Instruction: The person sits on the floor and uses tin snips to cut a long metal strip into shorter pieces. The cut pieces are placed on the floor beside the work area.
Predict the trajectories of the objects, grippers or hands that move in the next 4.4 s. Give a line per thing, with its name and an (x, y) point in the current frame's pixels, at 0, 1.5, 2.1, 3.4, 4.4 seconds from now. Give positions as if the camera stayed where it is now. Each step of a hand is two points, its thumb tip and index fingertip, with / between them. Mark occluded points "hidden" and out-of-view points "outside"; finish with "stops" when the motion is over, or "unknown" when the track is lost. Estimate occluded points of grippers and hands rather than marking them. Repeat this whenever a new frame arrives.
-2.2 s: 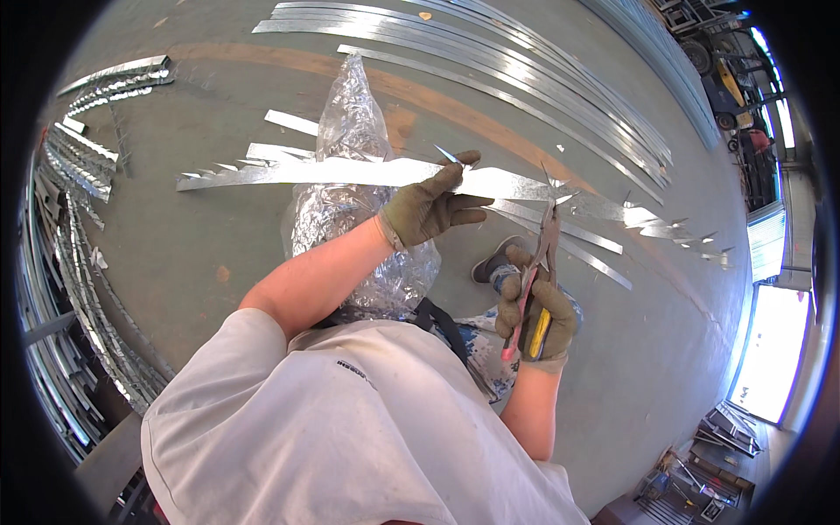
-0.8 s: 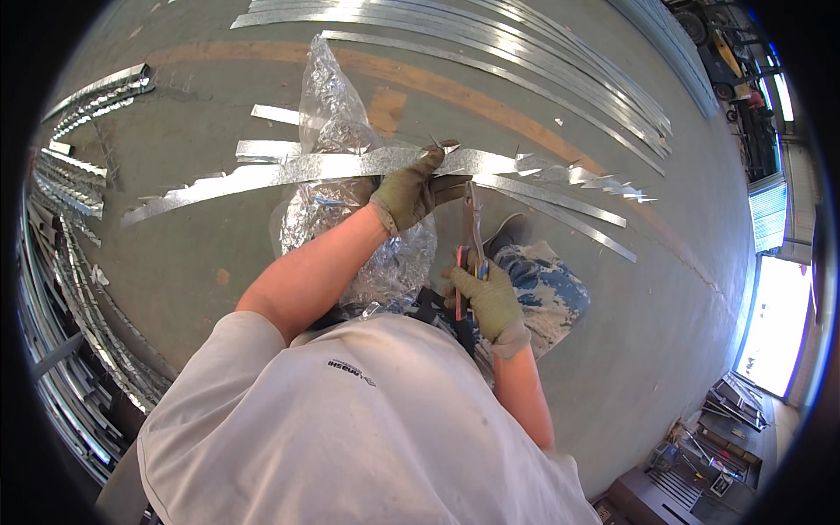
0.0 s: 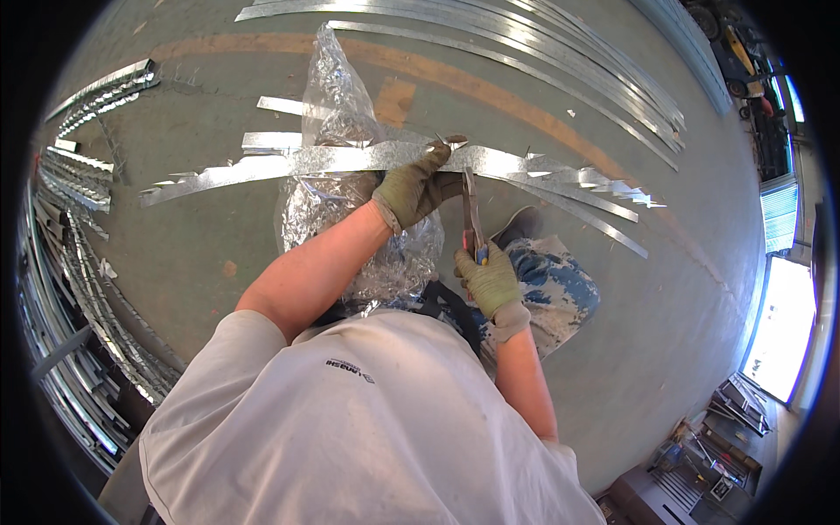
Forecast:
spiked silver metal strip: (403, 156) (412, 156) (396, 153) (385, 152) (415, 153)
pliers with red and yellow handles: (472, 230) (476, 238) (462, 237) (454, 223) (460, 224)
left hand: (440, 145)/(463, 141) (425, 144)/(447, 138) (413, 133)/(441, 134) (393, 127)/(429, 129) (397, 125)/(434, 133)
right hand: (456, 250)/(461, 249) (475, 266)/(443, 251) (446, 271)/(442, 259) (432, 248)/(440, 245) (465, 262)/(423, 242)

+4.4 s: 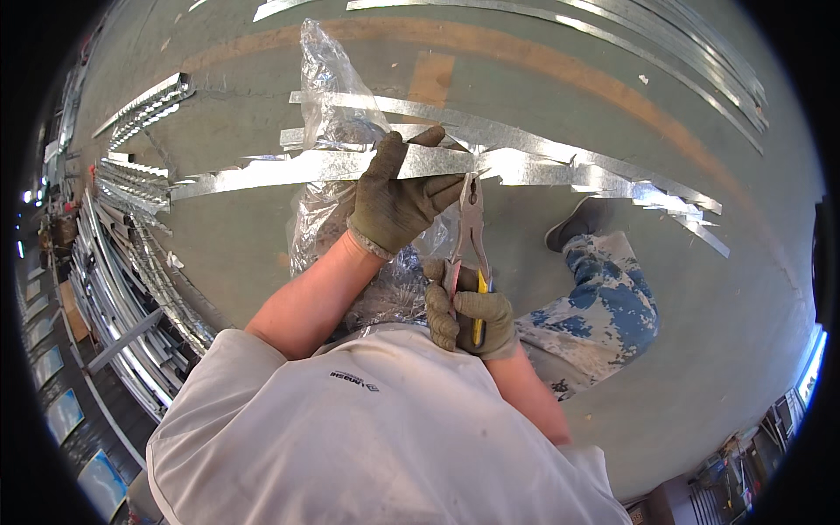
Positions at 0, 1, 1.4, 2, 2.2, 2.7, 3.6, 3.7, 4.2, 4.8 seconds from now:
spiked silver metal strip: (415, 161) (398, 156) (377, 154) (349, 162) (351, 163) (347, 165) (365, 163) (369, 162) (369, 166) (335, 164)
pliers with red and yellow handles: (470, 249) (535, 254) (523, 260) (467, 236) (467, 238) (465, 239) (467, 239) (465, 240) (466, 249) (490, 256)
left hand: (386, 132)/(439, 132) (411, 143)/(433, 124) (416, 135)/(445, 128) (432, 141)/(449, 134) (430, 139)/(450, 133) (430, 142)/(447, 135) (429, 141)/(451, 136) (425, 141)/(449, 137) (424, 145)/(446, 138) (418, 142)/(445, 139)
right hand: (468, 302)/(427, 270) (540, 273)/(510, 245) (510, 286)/(497, 259) (452, 260)/(454, 259) (452, 259)/(456, 259) (450, 251)/(455, 253) (447, 251)/(451, 259) (448, 252)/(449, 259) (467, 265)/(431, 264) (483, 270)/(461, 265)

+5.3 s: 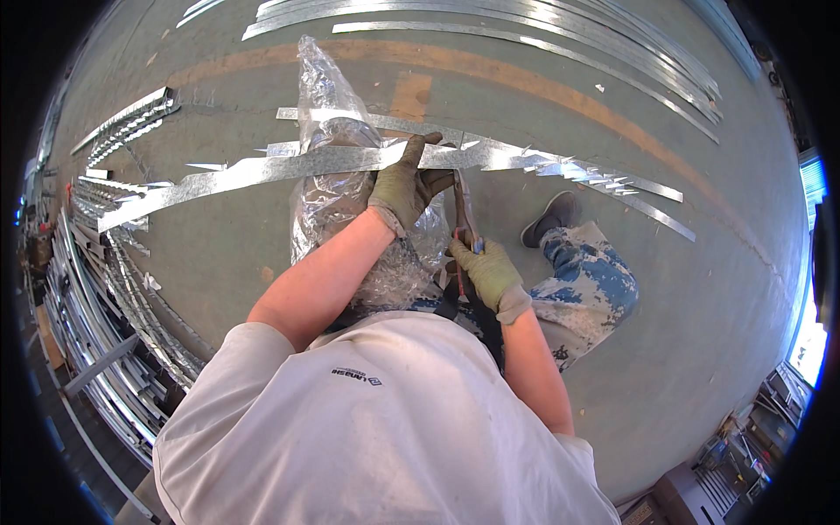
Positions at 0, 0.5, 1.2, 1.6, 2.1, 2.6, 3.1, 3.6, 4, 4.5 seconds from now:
spiked silver metal strip: (339, 159) (344, 159) (375, 161) (357, 161) (357, 158) (346, 155) (339, 153) (329, 154) stops
pliers with red and yellow handles: (465, 227) (461, 226) (466, 225) (465, 227) (496, 233) (487, 242) (492, 225) (473, 232) (447, 226) (443, 226)
left hand: (417, 137)/(438, 137) (415, 138)/(436, 140) (397, 138)/(428, 140) (408, 136)/(433, 138) (397, 141)/(421, 131) (412, 145)/(426, 129) (410, 141)/(427, 126) (394, 129)/(419, 128) stops
right hand: (451, 242)/(451, 248) (446, 237)/(448, 250) (469, 238)/(434, 240) (465, 236)/(430, 232) (505, 234)/(466, 231) (476, 256)/(459, 249) (482, 244)/(476, 238) (459, 252)/(456, 250) (435, 242)/(437, 244) (429, 234)/(433, 247)

